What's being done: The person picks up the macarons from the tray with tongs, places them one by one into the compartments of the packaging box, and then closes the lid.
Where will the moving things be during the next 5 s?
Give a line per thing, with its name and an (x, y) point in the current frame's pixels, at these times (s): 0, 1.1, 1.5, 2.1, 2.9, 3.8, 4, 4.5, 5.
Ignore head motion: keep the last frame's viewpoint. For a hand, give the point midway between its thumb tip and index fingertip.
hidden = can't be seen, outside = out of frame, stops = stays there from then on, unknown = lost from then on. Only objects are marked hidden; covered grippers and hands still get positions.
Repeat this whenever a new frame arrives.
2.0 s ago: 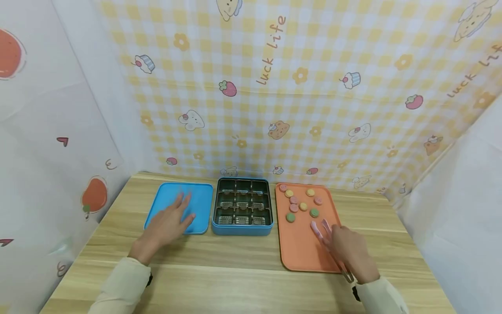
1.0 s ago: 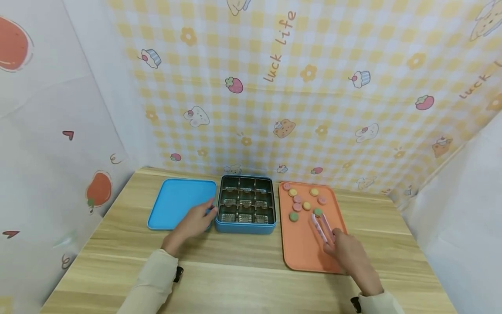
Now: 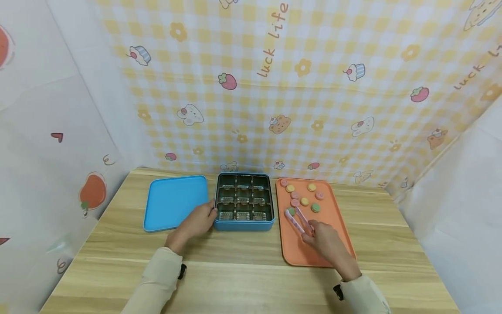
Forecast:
pink tongs: (303, 226) (298, 208) (281, 197) (253, 192) (243, 193) (241, 193) (245, 191) (264, 186) (287, 182)
green macaron: (292, 211) (287, 193) (271, 182) (242, 180) (231, 182) (229, 187) stops
right hand: (304, 236) (298, 219) (279, 202) (252, 199) (241, 200) (240, 197) (244, 197) (264, 194) (285, 186)

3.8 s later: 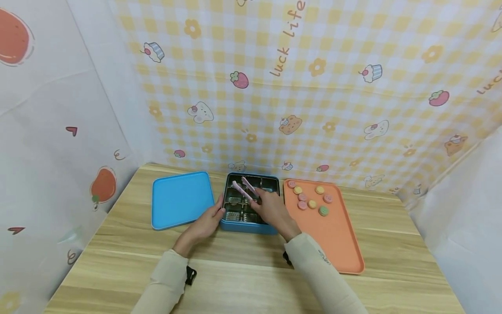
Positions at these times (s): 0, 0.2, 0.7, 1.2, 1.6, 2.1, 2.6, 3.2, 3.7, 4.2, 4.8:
pink tongs: (249, 193) (253, 191) (273, 187) (296, 183) (302, 188) (301, 193) (300, 193) (300, 193) (300, 193) (301, 188) (293, 186)
pink macaron: (292, 184) (292, 184) (292, 184) (292, 184) (292, 184) (292, 184) (292, 183) (292, 183) (292, 181) (294, 177) (285, 173)
right hand: (248, 197) (251, 197) (272, 195) (294, 188) (300, 198) (301, 204) (299, 202) (301, 203) (300, 203) (298, 199) (291, 195)

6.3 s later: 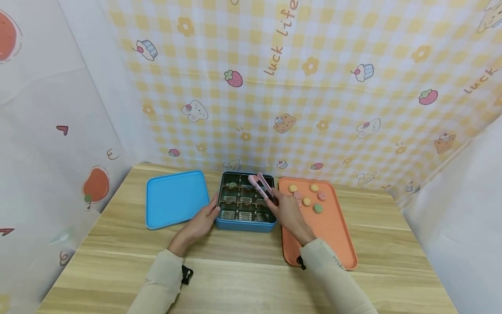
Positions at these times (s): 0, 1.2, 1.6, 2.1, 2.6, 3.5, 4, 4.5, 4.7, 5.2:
pink tongs: (264, 189) (261, 192) (261, 193) (289, 183) (300, 193) (301, 198) (301, 198) (302, 198) (301, 198) (298, 192)
pink macaron: (255, 179) (250, 182) (248, 186) stops
right hand: (264, 199) (260, 198) (260, 199) (288, 195) (300, 202) (300, 207) (301, 206) (303, 208) (302, 207) (295, 202)

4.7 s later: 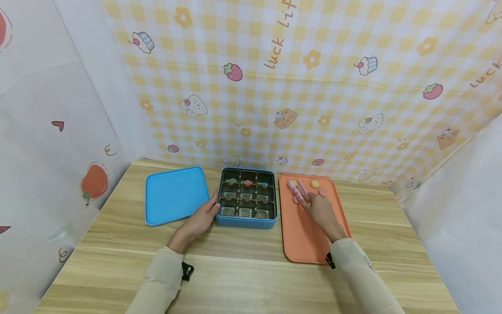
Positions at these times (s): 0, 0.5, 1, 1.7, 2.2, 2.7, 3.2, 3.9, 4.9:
pink tongs: (302, 194) (299, 188) (292, 189) (280, 190) (277, 192) (276, 191) (277, 192) (290, 188) (307, 200)
yellow macaron: (294, 183) (290, 175) (282, 176) (270, 178) (266, 179) (265, 181) (262, 184) stops
right hand: (302, 204) (296, 199) (292, 200) (280, 199) (277, 202) (277, 201) (278, 202) (289, 199) (308, 208)

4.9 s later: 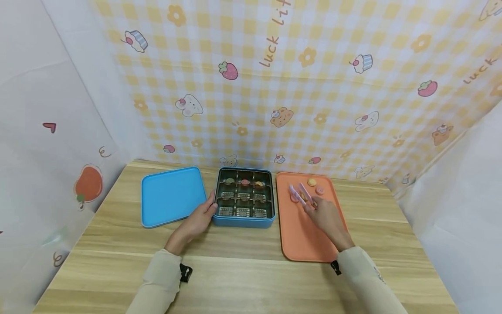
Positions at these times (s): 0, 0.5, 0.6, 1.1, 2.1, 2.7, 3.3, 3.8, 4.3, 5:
pink tongs: (304, 199) (301, 198) (300, 199) (298, 194) (292, 191) (283, 190) (276, 191) (269, 191) (257, 196) (244, 200)
pink macaron: (295, 190) (294, 190) (293, 189) (290, 184) (283, 180) (274, 178) (267, 178) (259, 180) (247, 185) (233, 190)
right hand: (305, 207) (304, 210) (304, 210) (301, 206) (291, 203) (283, 202) (276, 202) (269, 204) (258, 208) (243, 210)

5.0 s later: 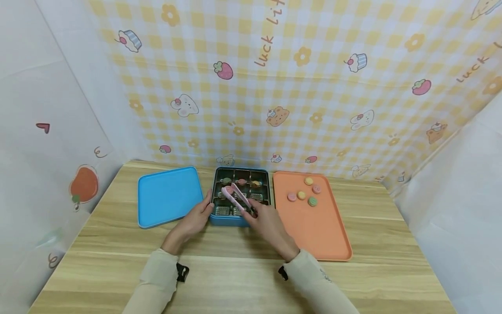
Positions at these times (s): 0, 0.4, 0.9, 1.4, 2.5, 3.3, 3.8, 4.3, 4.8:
pink tongs: (240, 200) (238, 201) (238, 201) (237, 200) (277, 190) (300, 202) (303, 208) stops
right hand: (240, 209) (238, 212) (237, 210) (237, 209) (277, 204) (302, 212) (305, 217) (303, 215) (302, 219)

